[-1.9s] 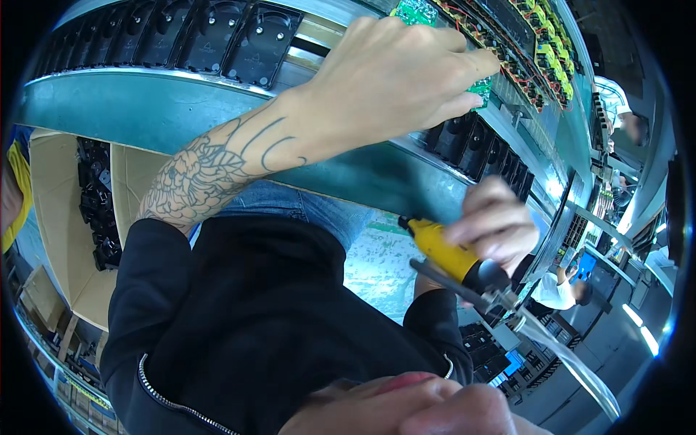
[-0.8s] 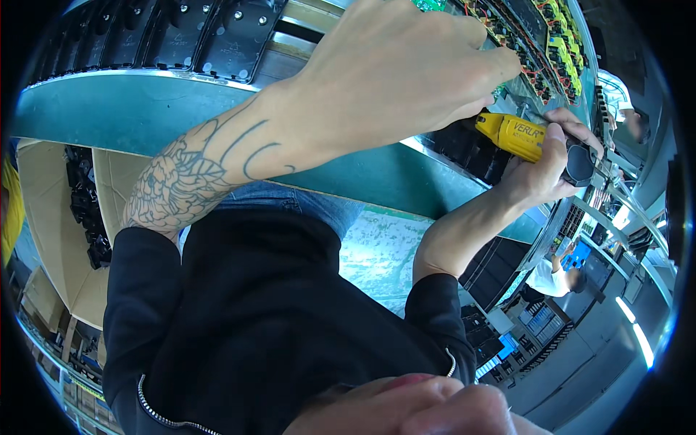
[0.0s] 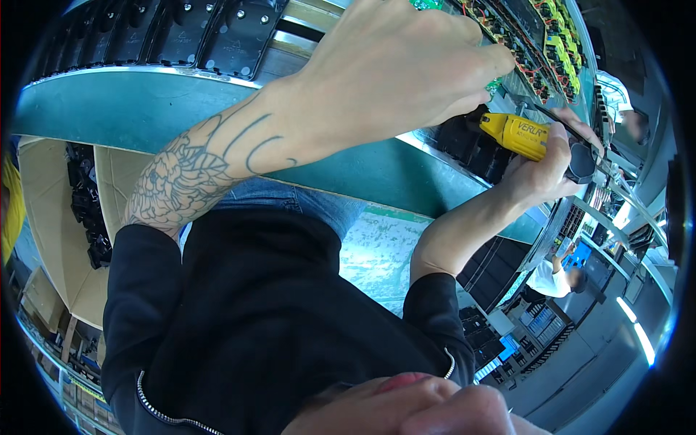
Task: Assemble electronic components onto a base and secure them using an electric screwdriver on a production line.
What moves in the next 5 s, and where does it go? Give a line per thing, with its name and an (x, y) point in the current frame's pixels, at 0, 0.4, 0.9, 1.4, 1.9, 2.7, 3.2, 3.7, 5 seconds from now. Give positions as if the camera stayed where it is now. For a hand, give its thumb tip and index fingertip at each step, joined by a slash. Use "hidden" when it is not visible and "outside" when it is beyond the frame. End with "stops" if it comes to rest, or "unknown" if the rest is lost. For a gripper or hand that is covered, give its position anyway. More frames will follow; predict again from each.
yellow electric screwdriver: (535, 141) (474, 252) (418, 226) (418, 226) (418, 226) (418, 226) (418, 226) (418, 226) (528, 156)
green circuit board with wires: (426, 3) (426, 3) outside outside outside outside outside outside hidden
green circuit board with wires: (493, 84) (482, 67) (468, 48) (460, 38) (460, 38) hidden hidden hidden hidden
green circuit board with wires: hidden hidden hidden hidden (554, 54) (563, 87) (530, 79) (497, 69) (467, 61)
black plastic base: hidden hidden (398, 59) (370, 75) (370, 75) (370, 75) hidden hidden hidden
black plastic base: hidden hidden (434, 89) (412, 91) (412, 91) hidden hidden hidden hidden
black plastic base: hidden hidden (475, 135) (451, 115) (448, 122) stops
black plastic base: hidden hidden (493, 149) (476, 133) (477, 136) hidden hidden hidden hidden
left hand: (477, 81)/(465, 58) (502, 104)/(528, 83) (415, 137)/(444, 119) (215, 91)/(219, 74) (272, 120)/(290, 110) (585, 113)/(559, 78) (521, 97)/(535, 61) (490, 81)/(495, 41) (476, 77)/(471, 38)
right hand: (556, 128)/(577, 125) (470, 280)/(505, 246) (515, 206)/(524, 190) (505, 197)/(515, 181) (552, 76)/(561, 65) (604, 141)/(605, 135) (500, 120)/(509, 113) (469, 102)/(477, 97) (546, 163)/(572, 147)

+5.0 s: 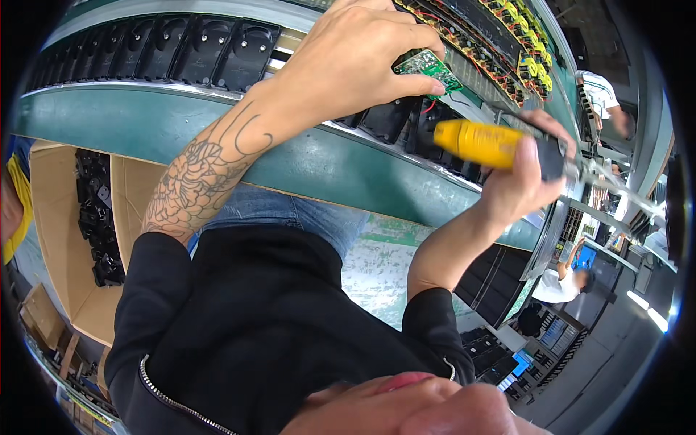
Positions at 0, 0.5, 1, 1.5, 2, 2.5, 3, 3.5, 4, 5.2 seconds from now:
yellow electric screwdriver: (498, 148) (490, 137) (482, 135) (482, 131) (487, 186) (437, 234) stops
green circuit board with wires: (428, 73) (422, 69) (421, 69) (423, 67) (427, 69) (436, 72) (445, 84) (449, 90) (452, 96) (449, 90)
left hand: (437, 85)/(431, 53) (434, 78)/(425, 53) (433, 76)/(423, 53) (436, 75)/(426, 51) (441, 75)/(432, 50) (445, 71)/(440, 43) (449, 83)/(449, 54) (448, 84)/(440, 56) (449, 91)/(442, 65) (453, 83)/(431, 74)
right hand: (506, 143)/(530, 125) (505, 122)/(523, 112) (499, 126)/(516, 114) (509, 122)/(516, 111) (535, 190)/(535, 147) (454, 104)/(461, 97) (444, 116)/(452, 107) (442, 117)/(453, 111) (443, 119)/(454, 112) (440, 123)/(471, 95)

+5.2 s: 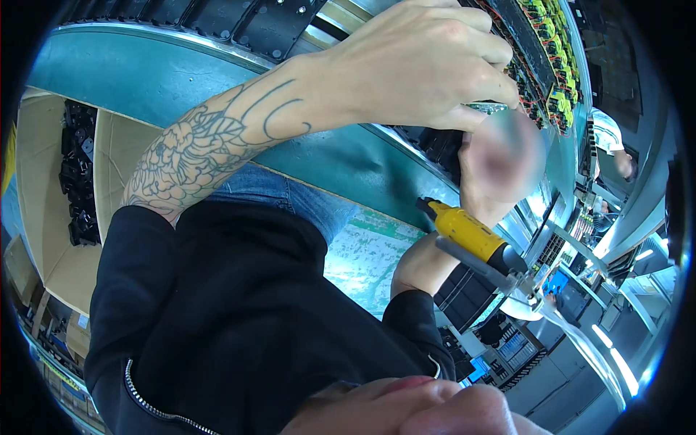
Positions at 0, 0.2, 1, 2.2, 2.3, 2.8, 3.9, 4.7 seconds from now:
yellow electric screwdriver: (472, 236) (472, 236) (472, 236) (525, 160) (524, 159) (525, 163) (467, 299) (427, 193)
green circuit board with wires: (489, 110) (487, 117) (482, 114) (480, 111) (479, 110) (479, 111) (507, 112) (507, 112)
black plastic base: (444, 147) (444, 147) (444, 147) (444, 147) (444, 147) (444, 147) (444, 147) (460, 150)
left hand: (504, 110)/(482, 92) (507, 115)/(483, 96) (499, 115)/(491, 92) (495, 119)/(496, 95) (495, 118)/(496, 95) (498, 119)/(504, 94) (506, 101)/(532, 85) (431, 152)/(466, 130)
right hand: (467, 137)/(505, 118) (467, 141)/(487, 128) (469, 138)/(498, 124) (534, 142)/(557, 143) (534, 143)/(556, 143) (541, 149)/(557, 147) (438, 314)/(462, 272) (551, 106)/(561, 101)

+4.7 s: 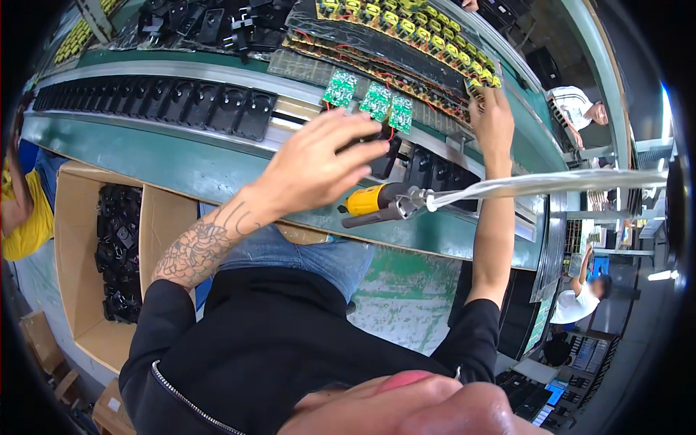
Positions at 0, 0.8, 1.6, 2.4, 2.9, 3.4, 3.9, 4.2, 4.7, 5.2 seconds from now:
yellow electric screwdriver: (378, 199) (378, 199) (378, 199) (378, 199) (378, 199) (378, 199) (378, 199) (391, 229) (475, 177) (470, 161)
green circuit board with wires: (478, 91) (420, 108) (445, 125) (433, 128) (434, 130) (433, 131) (425, 131) (415, 125) (422, 133) (421, 135)
left hand: (369, 170)/(383, 143) (422, 109)/(425, 112) (444, 132)/(444, 109) (428, 136)/(426, 112) (430, 136)/(427, 113) (428, 138)/(426, 114) (424, 139)/(423, 114) (419, 138)/(418, 114) (420, 142)/(420, 119) (424, 143)/(425, 121)
right hand: (476, 99)/(480, 89) (430, 147)/(441, 131) (439, 162)/(442, 150) (427, 158)/(433, 151) (429, 157)/(435, 151) (427, 158)/(433, 152) (447, 167)/(456, 150) (392, 265)/(378, 208) (490, 160)/(496, 141) (480, 141)/(490, 132)

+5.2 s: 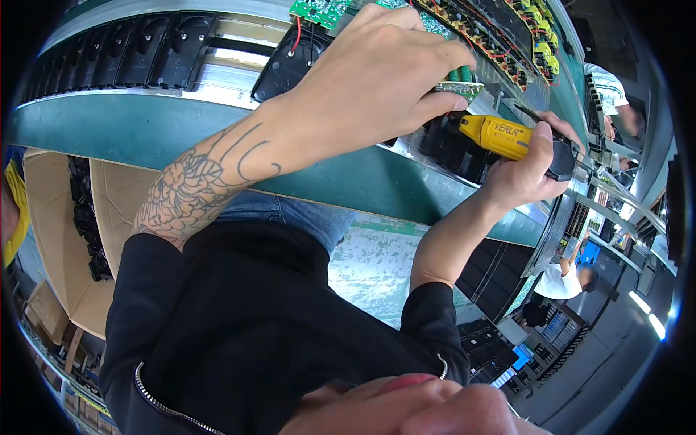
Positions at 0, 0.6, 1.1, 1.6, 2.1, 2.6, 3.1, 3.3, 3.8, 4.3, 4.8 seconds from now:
yellow electric screwdriver: (513, 140) (505, 135) (507, 135) (507, 135) (506, 137) (517, 179) (395, 298) stops
green circuit board with wires: (458, 90) (458, 89) (457, 89) (456, 89) (455, 89) (457, 89) (473, 99) (492, 108) (495, 103) stops
left hand: (462, 104)/(468, 70) (461, 97)/(466, 65) (462, 97)/(466, 65) (462, 94)/(464, 61) (464, 94)/(463, 62) (462, 105)/(472, 74) (458, 103)/(475, 78) (479, 113)/(493, 87) (481, 94)/(470, 82) (476, 91)/(463, 81) (476, 91)/(462, 81)
right hand: (536, 122)/(550, 116) (533, 120)/(545, 114) (532, 121)/(541, 115) (533, 124)/(542, 115) (535, 123)/(543, 115) (555, 179)/(561, 155) (466, 121)/(470, 117) (464, 123)/(469, 120) (466, 120)/(472, 117) stops

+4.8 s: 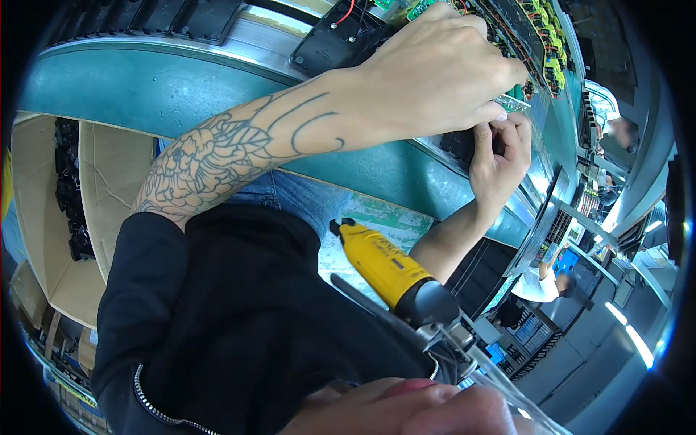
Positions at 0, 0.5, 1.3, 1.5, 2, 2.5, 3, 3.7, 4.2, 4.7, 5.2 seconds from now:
yellow electric screwdriver: (391, 272) (391, 272) (464, 216) (534, 174) (524, 143) (526, 143) (533, 219) (365, 270) stops
green circuit board with wires: (384, 3) (384, 3) (384, 3) (384, 3) (384, 3) (384, 3) (384, 3) (384, 3) outside stops
green circuit board with wires: (477, 30) (477, 30) (477, 30) (477, 30) (477, 30) (477, 30) (477, 30) (477, 30) (459, 39) stops
green circuit board with wires: (511, 104) (505, 104) (493, 91) (501, 106) (499, 109) (501, 110) (490, 106) (485, 72) (466, 54) stops
black plastic base: (336, 40) (336, 40) (336, 40) (336, 40) (336, 40) (336, 40) (336, 40) (336, 40) (319, 31) stops
black plastic base: (379, 52) (379, 52) (379, 52) (379, 52) (379, 52) (379, 52) (379, 52) (379, 52) (373, 55) (365, 59) (365, 59)
black plastic base: hidden hidden hidden hidden hidden hidden hidden (416, 71) (412, 82) (405, 85) (405, 85)
black plastic base: (458, 147) (458, 147) (458, 147) (458, 147) (458, 147) (458, 147) (458, 147) (475, 145) (441, 108) stops
left hand: (500, 95)/(490, 84) (494, 97)/(485, 82) (491, 93)/(481, 79) (497, 98)/(487, 82) (489, 94)/(480, 80) (490, 93)/(479, 79) (488, 98)/(482, 80) (477, 150)/(495, 131) (395, 125)/(413, 107) (222, 62)/(229, 30) (195, 37)/(196, 8)
right hand: (477, 119)/(483, 115) (475, 123)/(482, 121) (452, 265)/(500, 192) (556, 176)/(571, 155) (540, 129)/(554, 121) (539, 130)/(553, 123) (551, 237)/(569, 212) (498, 190)/(499, 175) (491, 184)/(495, 172) (491, 187)/(496, 172) (553, 85)/(562, 91)

